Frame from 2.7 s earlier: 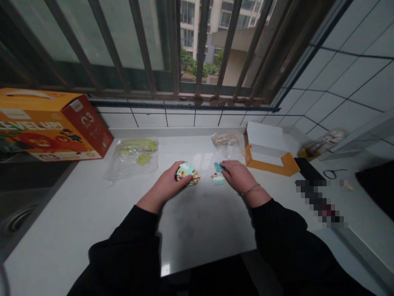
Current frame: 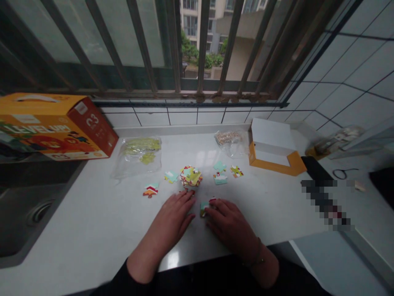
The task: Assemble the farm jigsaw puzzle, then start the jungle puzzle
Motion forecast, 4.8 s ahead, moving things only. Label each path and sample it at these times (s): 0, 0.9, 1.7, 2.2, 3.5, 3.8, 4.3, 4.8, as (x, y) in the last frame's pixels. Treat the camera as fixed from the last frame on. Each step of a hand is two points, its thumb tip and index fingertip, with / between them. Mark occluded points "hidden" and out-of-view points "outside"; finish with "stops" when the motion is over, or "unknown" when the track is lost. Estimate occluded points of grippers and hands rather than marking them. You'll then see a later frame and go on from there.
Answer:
stack of farm puzzle pieces: (190, 177) (190, 177) (190, 177) (190, 177) (190, 177) (190, 177) (188, 180) (180, 180)
red barn puzzle piece: (213, 201) (258, 193) (251, 189) stops
green and peach puzzle piece: hidden hidden (178, 198) (158, 207) (112, 231) stops
mint corner puzzle piece with roof edge: hidden hidden (188, 216) (186, 223) (128, 233) (133, 233) stops
pink pig puzzle piece: hidden hidden hidden (178, 200) (158, 206) (150, 210) stops
left hand: (188, 212)/(193, 199) (178, 197)/(178, 180) (180, 229)/(185, 220) (184, 233)/(189, 211) (174, 226)/(174, 206) (187, 213)/(185, 192) (206, 234)/(210, 210) (181, 213)/(183, 198)
right hand: (211, 220)/(205, 212) (229, 206)/(232, 188) (202, 233)/(201, 203) (210, 237)/(201, 213) (196, 241)/(193, 211) (212, 233)/(212, 205) (217, 213)/(219, 192) (183, 201)/(181, 183)

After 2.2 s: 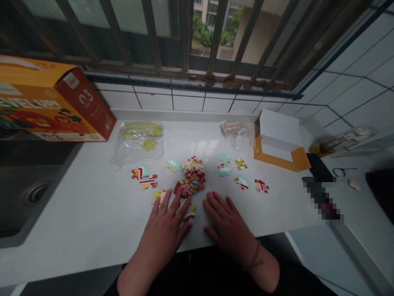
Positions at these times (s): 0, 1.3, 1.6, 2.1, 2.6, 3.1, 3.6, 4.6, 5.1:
green and peach puzzle piece: (160, 196) (114, 217) stops
mint corner puzzle piece with roof edge: (189, 212) (130, 220) (136, 220) stops
pink pig puzzle piece: (182, 190) (161, 195) (154, 200) stops
left hand: (186, 220)/(191, 200) (176, 214)/(176, 195) (190, 202)/(188, 181) (207, 222)/(212, 200) (183, 202)/(186, 187) (198, 209)/(199, 187) (193, 206)/(192, 184) (184, 207)/(186, 196) (187, 210)/(189, 207)
right hand: (211, 225)/(203, 202) (198, 228)/(196, 201) (213, 221)/(215, 195) (219, 203)/(222, 184) (186, 191)/(184, 173) (204, 187)/(202, 169) (204, 183)/(206, 167) (201, 203)/(206, 186) (196, 197)/(199, 179)

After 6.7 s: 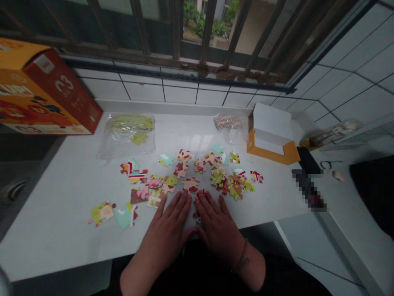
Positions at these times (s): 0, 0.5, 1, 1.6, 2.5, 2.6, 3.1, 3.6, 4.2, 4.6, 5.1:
green and brown puzzle piece: hidden hidden hidden hidden hidden (248, 185) (266, 198) stops
farmer legs puzzle piece: hidden hidden hidden hidden (236, 183) (236, 183) (219, 189) (217, 191) (216, 187) stops
red barn window puzzle piece: hidden (204, 195) (187, 200) (175, 201) (156, 203) stops
left hand: (192, 225)/(192, 199) (204, 223)/(208, 204) (188, 229)/(192, 209) (195, 211)/(198, 191) (229, 214)/(230, 192) (232, 215)/(231, 192) (217, 209)/(215, 193) (217, 216)/(217, 202) (215, 215)/(217, 197) (193, 214)/(192, 189) (180, 211)/(177, 189)
right hand: (198, 224)/(195, 200) (218, 230)/(207, 221) (208, 208)/(212, 186) (203, 209)/(204, 187) (250, 213)/(255, 193) (247, 209)/(254, 188) (221, 214)/(221, 191) (233, 210)/(232, 188) (235, 204)/(237, 182) (232, 186)/(233, 170) (201, 178)/(203, 160)

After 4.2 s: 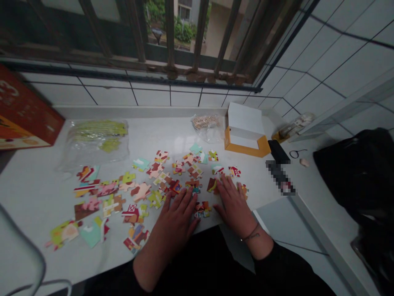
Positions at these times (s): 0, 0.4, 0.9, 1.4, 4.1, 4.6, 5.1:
left hand: (195, 216)/(197, 197) (172, 218)/(169, 193) (159, 218)/(154, 195) (142, 228)/(129, 204) (197, 252)/(194, 240) unknown
right hand: (216, 202)/(215, 181) (212, 185)/(212, 169) (180, 181)/(182, 162) (175, 225)/(171, 198) outside (178, 293)/outside (183, 276)/(183, 279)

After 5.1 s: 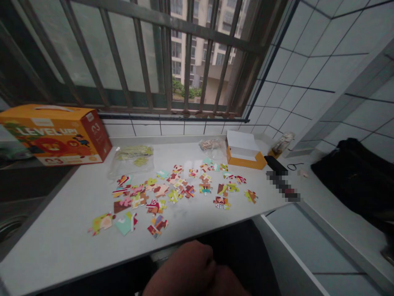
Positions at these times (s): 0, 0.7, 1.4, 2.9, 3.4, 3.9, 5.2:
farmer torso puzzle piece: (221, 202) (191, 206) (191, 193) (188, 188) (188, 191) (187, 191) (191, 192)
farmer legs puzzle piece: (206, 187) (206, 187) (202, 187) (202, 184) (197, 192) (189, 202) (193, 203)
left hand: (214, 263)/(212, 265) (182, 203)/(188, 197) (184, 198)/(186, 198) (180, 197)/(185, 194) (178, 195)/(184, 194) (177, 197)/(185, 194) (190, 210)/(193, 196)
right hand: (200, 286)/(199, 292) (197, 223)/(189, 213) (204, 188)/(206, 189) (200, 189)/(202, 181) (194, 187)/(197, 186) (189, 195)/(193, 193) (193, 187)/(194, 188)

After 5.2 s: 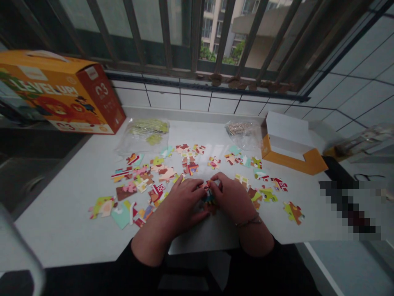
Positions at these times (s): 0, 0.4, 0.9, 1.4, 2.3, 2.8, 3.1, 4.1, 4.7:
farmer torso puzzle piece: (208, 188) (208, 190) (213, 189) (215, 187) (210, 188) (209, 191) (208, 193) (209, 202) (209, 202)
farmer legs puzzle piece: (209, 203) (210, 205) (212, 203) (214, 202) (210, 203) (210, 212) stops
left hand: (205, 211)/(211, 195) (203, 211)/(212, 196) (201, 208)/(211, 191) (201, 206)/(211, 189) (203, 210)/(209, 195) (197, 199)/(193, 201) (140, 186)/(133, 193) (155, 214)/(148, 206) (160, 201)/(151, 194)
right hand: (212, 183)/(213, 183) (213, 182)/(215, 184) (213, 181)/(215, 181) (212, 182)/(214, 181) (211, 183)/(215, 183) (214, 181)/(216, 180) (219, 179)/(219, 181) (230, 168)/(228, 170) (214, 179)/(213, 182)

